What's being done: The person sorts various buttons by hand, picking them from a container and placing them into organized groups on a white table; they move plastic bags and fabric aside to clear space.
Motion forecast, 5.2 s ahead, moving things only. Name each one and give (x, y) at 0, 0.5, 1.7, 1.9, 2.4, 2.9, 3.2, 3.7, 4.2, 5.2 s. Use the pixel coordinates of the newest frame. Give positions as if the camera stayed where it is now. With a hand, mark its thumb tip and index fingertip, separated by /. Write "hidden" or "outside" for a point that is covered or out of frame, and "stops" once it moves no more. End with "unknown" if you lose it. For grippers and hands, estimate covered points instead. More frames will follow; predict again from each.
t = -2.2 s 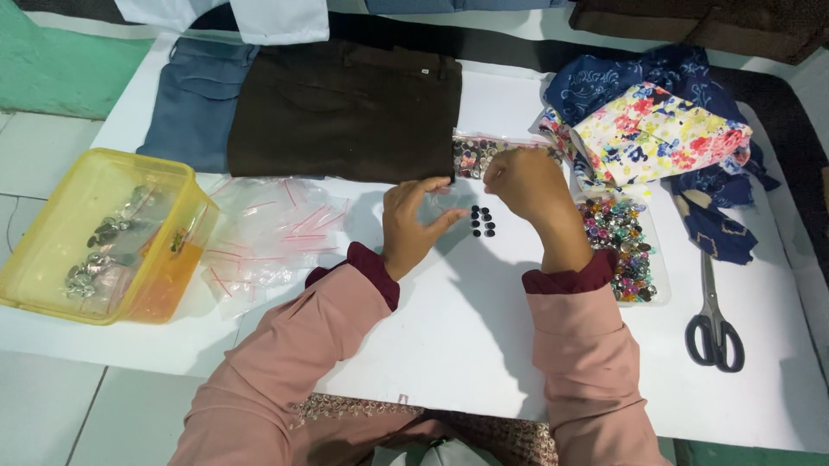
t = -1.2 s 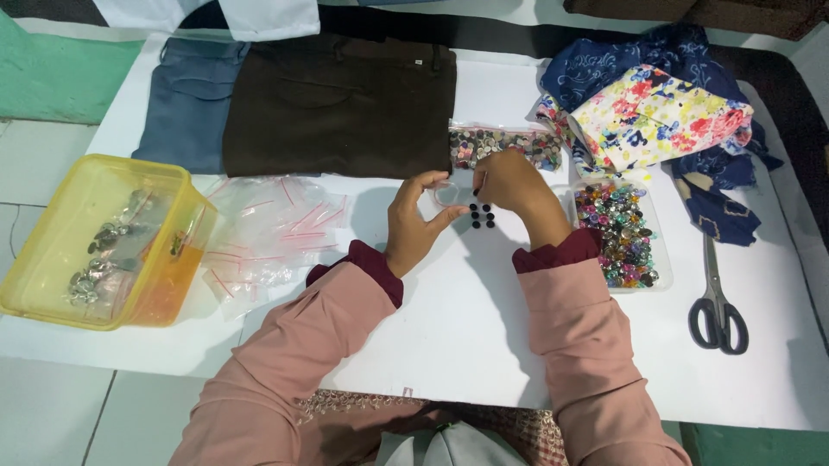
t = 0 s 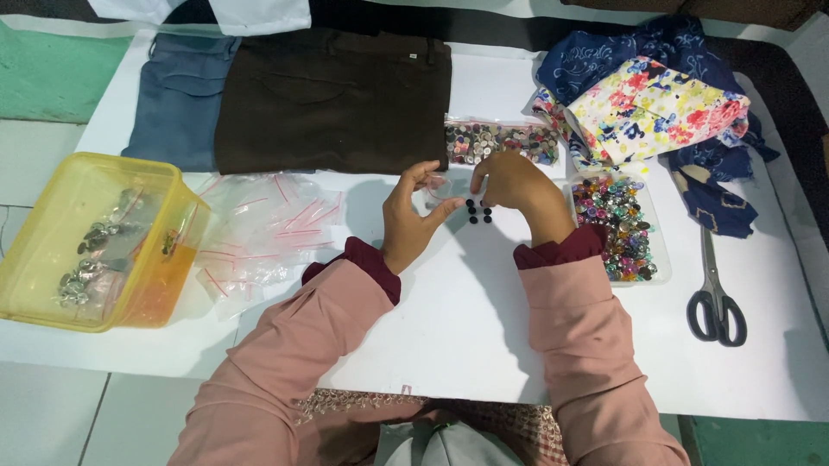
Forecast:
small clear zip bag: (438, 192) (437, 191) (433, 194) (431, 195) (437, 197) (436, 196) (433, 196) (434, 197) (417, 195) (241, 270)
black button: (488, 219) (488, 219) (488, 219) (488, 219) (488, 219) (488, 219) (489, 220) (452, 168) hidden hidden
left hand: (463, 201)/(436, 165) (463, 202)/(437, 164) (460, 195)/(432, 157) (459, 193)/(431, 157) (465, 199)/(433, 160) (462, 199)/(436, 160) (463, 199)/(437, 159) (463, 200)/(434, 159) (450, 195)/(421, 151) (258, 277)/(246, 262)
right hand: (489, 206)/(475, 198) (480, 205)/(466, 200) (473, 221)/(469, 210) (475, 214)/(469, 206) (453, 179)/(449, 165) (484, 201)/(486, 186) (491, 220)/(491, 211) (456, 178)/(451, 160) (420, 172)/(418, 166) (267, 240)/(254, 211)

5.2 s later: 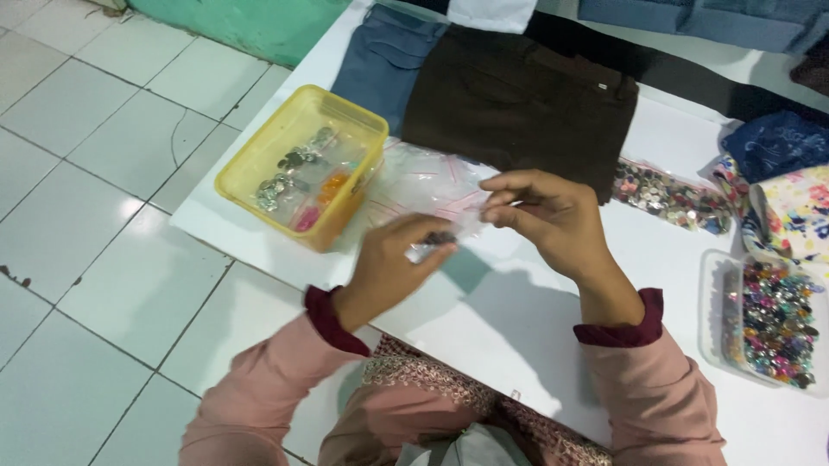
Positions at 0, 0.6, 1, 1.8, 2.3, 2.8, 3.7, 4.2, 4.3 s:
small clear zip bag: (447, 233) (279, 184) (274, 201) (275, 198) (275, 198) hidden hidden hidden hidden
left hand: (455, 244)/(455, 228) (263, 161)/(267, 155) (257, 187)/(259, 190) (499, 219)/(492, 211) (718, 310)/(716, 300) (754, 318)/(756, 301) (774, 320)/(798, 310) (782, 321)/(795, 315) (779, 316)/(791, 313)
right hand: (485, 215)/(486, 187) (306, 186)/(291, 186) (309, 214)/(299, 221) (505, 218)/(492, 210) (818, 299)/(807, 281) (811, 324)/(802, 302) (819, 327)/(810, 305) (816, 328)/(824, 294) (819, 326)/(825, 299)

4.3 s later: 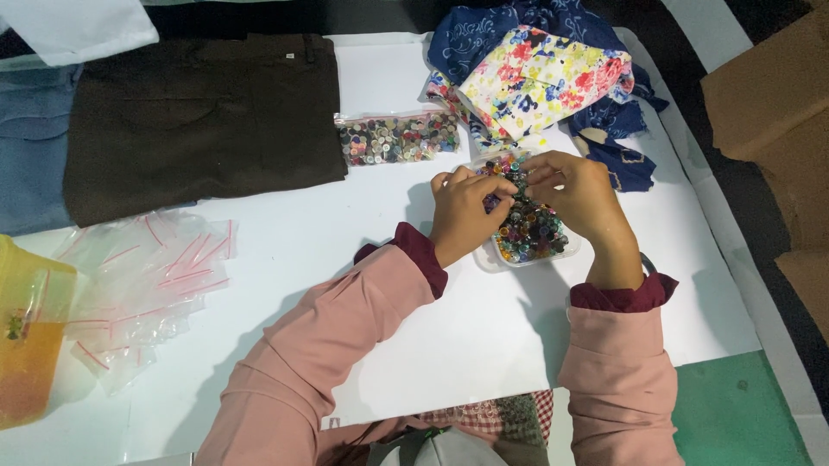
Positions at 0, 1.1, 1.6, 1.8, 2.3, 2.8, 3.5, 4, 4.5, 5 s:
dark grey button: hidden hidden (476, 176) (423, 190) (383, 202) stops
dark grey button: hidden hidden (488, 174) (450, 184) (391, 201) stops
dark grey button: hidden hidden hidden hidden hidden hidden hidden hidden (450, 176) (372, 208)
left hand: (506, 200)/(511, 193) (508, 215)/(509, 204) (473, 179)/(472, 182) (418, 190)/(419, 187) (380, 195)/(380, 197) (397, 198)/(404, 188) (496, 199)/(499, 190) (500, 198)/(497, 194) (446, 187)/(446, 187) (371, 215)/(369, 209)
right hand: (531, 194)/(525, 168) (533, 207)/(516, 197) (501, 177)/(492, 160) (457, 184)/(446, 170) (401, 197)/(393, 175) (437, 186)/(426, 165) (520, 214)/(517, 202) (525, 215)/(521, 210) (486, 172)/(488, 164) (399, 209)/(401, 206)

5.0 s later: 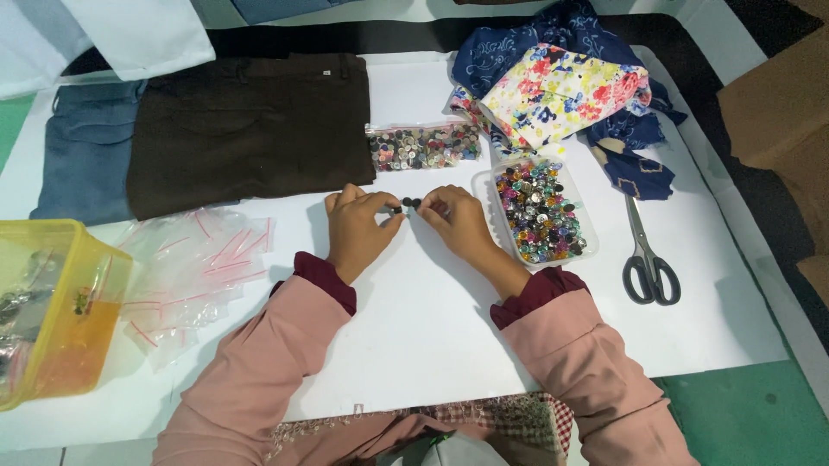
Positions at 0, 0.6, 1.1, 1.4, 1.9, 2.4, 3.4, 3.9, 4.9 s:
left hand: (396, 216)/(395, 210) (407, 213)/(407, 202) (484, 206)/(486, 197) (529, 189)/(528, 179) (525, 190)/(524, 189) (521, 184)/(522, 181) (401, 220)/(404, 213) (398, 219)/(399, 210) (511, 223)/(519, 210)
right hand: (423, 210)/(424, 208) (431, 207)/(425, 198) (546, 173)/(544, 167) (541, 192)/(540, 181) (553, 181)/(551, 171) (534, 199)/(531, 190) (425, 212)/(423, 208) (428, 212)/(424, 209) (553, 220)/(550, 209)

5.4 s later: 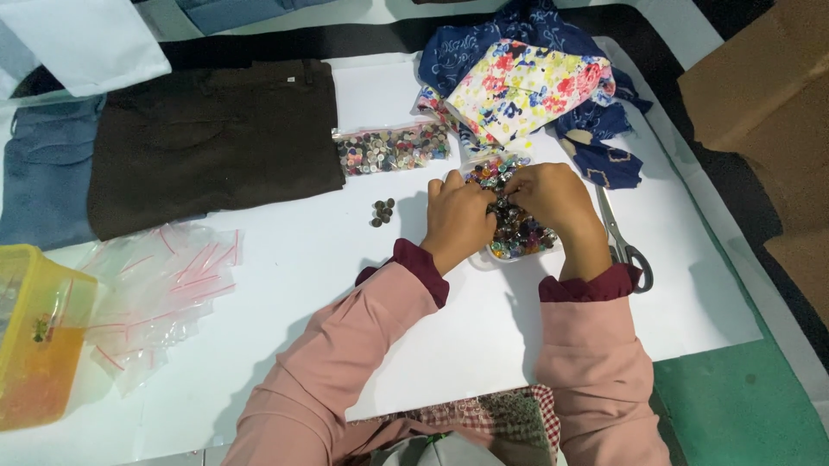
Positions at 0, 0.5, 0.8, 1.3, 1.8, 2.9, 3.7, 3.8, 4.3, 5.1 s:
left hand: (488, 213)/(490, 206) (487, 200)/(491, 197) (486, 202)/(491, 200) (487, 207)/(492, 205) (483, 205)/(492, 199) (457, 213)/(463, 207) (366, 240)/(370, 233) (363, 239)/(366, 230) (245, 263)/(237, 251) (200, 306)/(200, 285)
right hand: (515, 198)/(506, 192) (519, 190)/(512, 181) (524, 200)/(522, 193) (515, 256)/(514, 239) (527, 256)/(525, 241) (501, 225)/(501, 218) (391, 231)/(390, 225) (395, 231)/(391, 221) (292, 305)/(298, 310) (219, 291)/(213, 290)

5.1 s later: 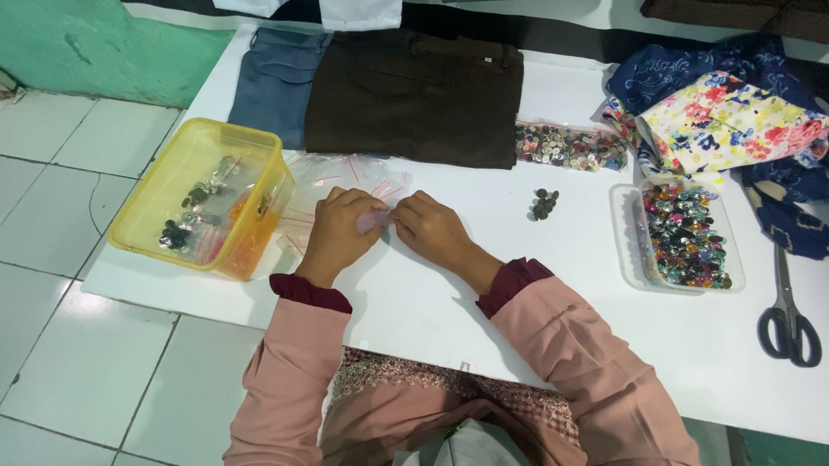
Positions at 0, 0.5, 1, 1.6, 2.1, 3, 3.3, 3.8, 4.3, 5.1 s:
small clear zip bag: (374, 220) (399, 202) (502, 186) (518, 176) (532, 190) (528, 195) (518, 188) (519, 185) (516, 184) (524, 189)
left hand: (377, 227)/(384, 210) (393, 205)/(395, 202) (492, 184)/(491, 186) (506, 179)/(509, 181) (535, 206)/(540, 167) (534, 205)/(541, 180) (540, 197)/(529, 175) (542, 195)/(522, 169) (540, 194)/(518, 167) (541, 203)/(528, 171)
right hand: (397, 220)/(394, 218) (418, 203)/(408, 189) (517, 184)/(519, 165) (525, 181)/(529, 179) (546, 187)/(536, 180) (545, 192)/(543, 182) (579, 187)/(558, 173) (562, 197)/(548, 189) (556, 195)/(556, 184) (548, 173)/(554, 159)

